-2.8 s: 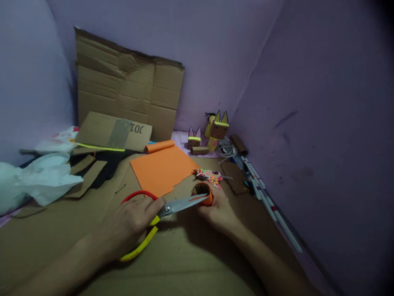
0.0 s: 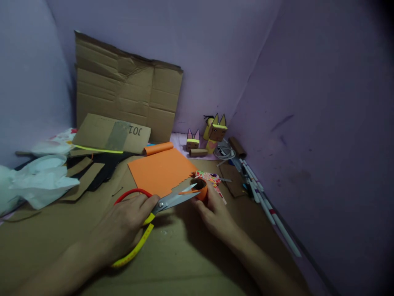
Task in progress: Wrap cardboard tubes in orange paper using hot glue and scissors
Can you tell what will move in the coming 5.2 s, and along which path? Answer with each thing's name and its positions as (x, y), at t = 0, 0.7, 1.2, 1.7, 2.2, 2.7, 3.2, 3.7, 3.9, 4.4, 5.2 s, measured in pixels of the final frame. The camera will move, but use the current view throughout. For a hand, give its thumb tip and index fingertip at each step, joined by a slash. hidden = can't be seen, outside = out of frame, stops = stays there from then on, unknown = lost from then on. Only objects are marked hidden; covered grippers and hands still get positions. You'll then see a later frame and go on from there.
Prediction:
left hand: (141, 215)/(160, 203) (144, 219)/(161, 208) (142, 221)/(162, 208) (143, 219)/(161, 204) (143, 220)/(163, 207) (143, 218)/(162, 201) (140, 219)/(161, 202) (144, 223)/(163, 205) (147, 223)/(165, 205) (145, 219)/(163, 201) (143, 221)/(162, 206)

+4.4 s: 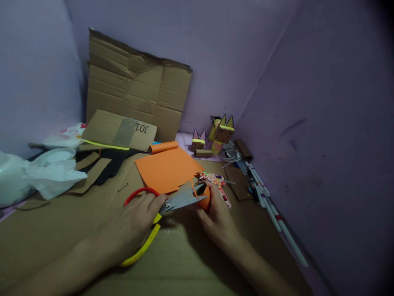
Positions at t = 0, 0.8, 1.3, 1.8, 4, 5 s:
scissors with red and yellow handles: (167, 206) (165, 207) (166, 206) (166, 205) (133, 175) (130, 175)
short orange-wrapped cardboard tube: (203, 196) (202, 194) (202, 194) (201, 195) (197, 196) (193, 209)
left hand: (148, 216)/(167, 199) (147, 218)/(166, 204) (147, 220)/(164, 205) (151, 218)/(166, 203) (129, 183)/(132, 179) (136, 181)/(140, 167)
right hand: (196, 204)/(196, 183) (195, 202)/(195, 183) (194, 201)/(195, 184) (194, 203)/(193, 187) (189, 208)/(190, 193) (185, 223)/(188, 189)

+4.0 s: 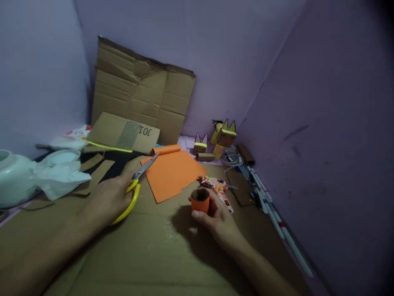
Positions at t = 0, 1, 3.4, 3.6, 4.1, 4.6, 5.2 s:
short orange-wrapped cardboard tube: (200, 201) (196, 212) (163, 185) (191, 152) (211, 152) stops
bare brown cardboard tube: (206, 157) (206, 157) (236, 153) (253, 173) (234, 185) (221, 204) (219, 196)
left hand: (133, 185)/(135, 181) (139, 183)/(143, 170) (165, 187)/(169, 174) (191, 159)/(192, 153) (210, 153)/(206, 150) (142, 205)/(156, 193) (125, 185)/(133, 176)
right hand: (192, 212)/(193, 197) (187, 227)/(191, 192) (233, 159)/(231, 150) (252, 178)/(246, 168) (236, 187)/(229, 179) (226, 206)/(213, 193) (219, 201)/(215, 189)

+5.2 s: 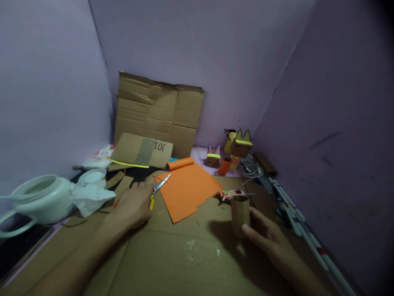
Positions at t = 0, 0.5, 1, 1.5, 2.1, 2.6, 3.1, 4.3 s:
scissors with red and yellow handles: (153, 192) (151, 192) (134, 177) (131, 181) stops
bare brown cardboard tube: (241, 215) (240, 217) (238, 218) (233, 218) (235, 219) (229, 224) (219, 239) (170, 250)
orange paper sheet: (187, 190) (187, 190) (187, 190) (186, 188) (186, 217) (193, 222) (185, 225) (185, 225)
left hand: (145, 202)/(151, 192) (145, 202)/(152, 189) (131, 188)/(139, 177) (170, 211)/(168, 222) (190, 272)/(189, 261) (187, 221)/(191, 205) (159, 190)/(163, 190) (182, 187)/(181, 181)
right hand: (241, 223)/(235, 206) (238, 224)/(235, 207) (236, 223)/(233, 208) (233, 226)/(228, 210) (235, 228)/(227, 210) (228, 236)/(224, 217) (222, 250)/(214, 227) (177, 261)/(171, 240)

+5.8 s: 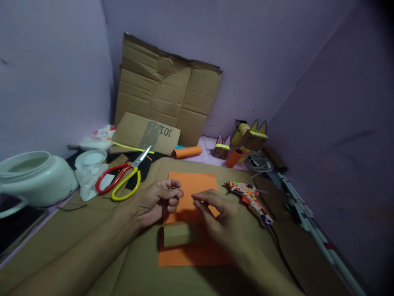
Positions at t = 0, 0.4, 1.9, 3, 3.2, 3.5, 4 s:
bare brown cardboard tube: (185, 234) (185, 234) (194, 234) (179, 246) (179, 249) stops
right hand: (198, 202)/(190, 201) (189, 199)/(185, 205) (196, 244)/(196, 225) (184, 256)/(179, 235) (186, 257)/(177, 236) (185, 259)/(176, 237) (183, 260)/(175, 241)

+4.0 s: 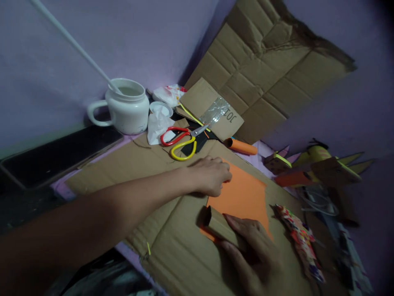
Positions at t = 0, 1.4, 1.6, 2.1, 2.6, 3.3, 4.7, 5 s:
bare brown cardboard tube: (226, 229) (233, 231) (232, 231) (234, 231) (233, 229) (234, 226) (232, 226) (236, 226)
small thin metal blade: hidden (204, 201) (201, 205) (203, 206) (205, 207) (206, 202) (193, 175) (193, 175)
left hand: (220, 187)/(225, 185) (203, 240)/(200, 238) (201, 233)/(200, 233) (200, 240)/(198, 241) (209, 240)/(206, 242) (205, 209)/(210, 211) (215, 220)/(212, 217) (221, 228)/(210, 219)
right hand: (226, 239)/(225, 220) (224, 240)/(226, 220) (224, 241)/(226, 220) (227, 240)/(226, 218) (228, 238)/(226, 217) (231, 240)/(227, 218) (236, 238)/(227, 217) (237, 236)/(226, 217)

